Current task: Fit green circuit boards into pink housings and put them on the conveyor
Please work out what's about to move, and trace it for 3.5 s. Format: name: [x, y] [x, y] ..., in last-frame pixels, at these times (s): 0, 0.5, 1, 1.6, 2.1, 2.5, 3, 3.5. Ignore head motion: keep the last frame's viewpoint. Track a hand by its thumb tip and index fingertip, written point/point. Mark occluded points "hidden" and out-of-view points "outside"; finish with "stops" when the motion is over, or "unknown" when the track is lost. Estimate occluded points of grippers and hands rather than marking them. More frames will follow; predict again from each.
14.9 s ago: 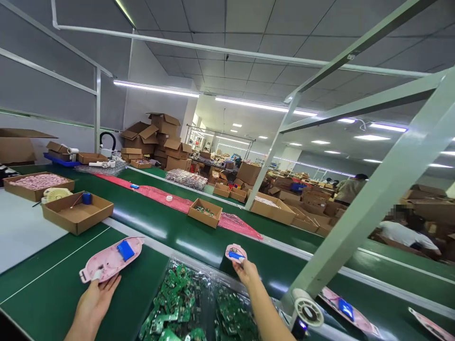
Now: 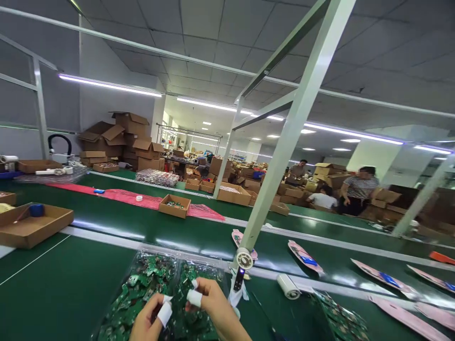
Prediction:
green circuit board: [182, 301] [169, 309] [153, 299] hidden hidden hidden hidden hidden
green circuit board: hidden hidden hidden hidden hidden [189, 281] [171, 297] [175, 272]
right hand: [183, 293]/[189, 301] [171, 306]/[186, 317] [157, 286]/[163, 300] [180, 248]/[182, 250] [188, 273]/[191, 271] [196, 262]/[197, 268] [176, 291]/[193, 299] [175, 270]/[173, 275]

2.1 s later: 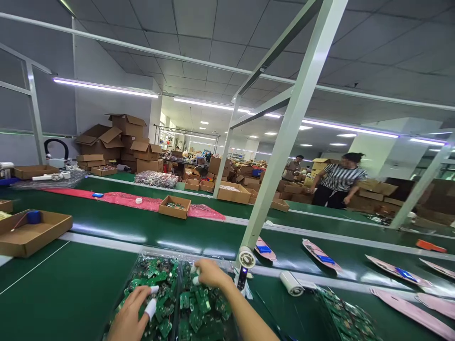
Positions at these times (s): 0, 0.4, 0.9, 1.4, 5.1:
pink housing with blue battery: hidden [78, 280] [78, 280] [78, 280] [176, 324]
green circuit board: hidden [192, 284] [174, 301] [177, 275] [180, 311]
left hand: [144, 307]/[155, 291] [176, 298]/[178, 286] [168, 304]/[165, 317] [141, 300]/[142, 297] unknown
right hand: [190, 275]/[193, 273] [199, 265]/[200, 270] [179, 295]/[197, 302] [177, 273]/[176, 278] [198, 317]/[182, 301]

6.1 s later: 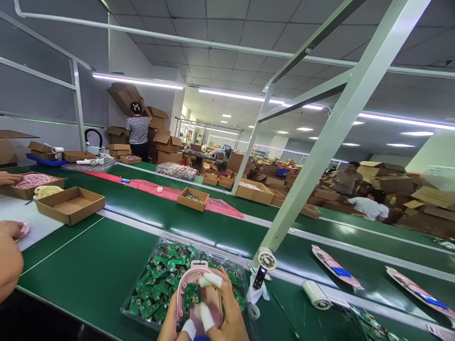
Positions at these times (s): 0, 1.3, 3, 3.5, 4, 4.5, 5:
pink housing with blue battery: [199, 305] [188, 306] [178, 307] [177, 305] [159, 284] [176, 240] [222, 228]
green circuit board: [193, 298] [180, 297] [169, 293] [177, 302] [159, 288] [174, 232] [223, 227]
right hand: [209, 307]/[204, 277] [210, 311]/[207, 291] unknown

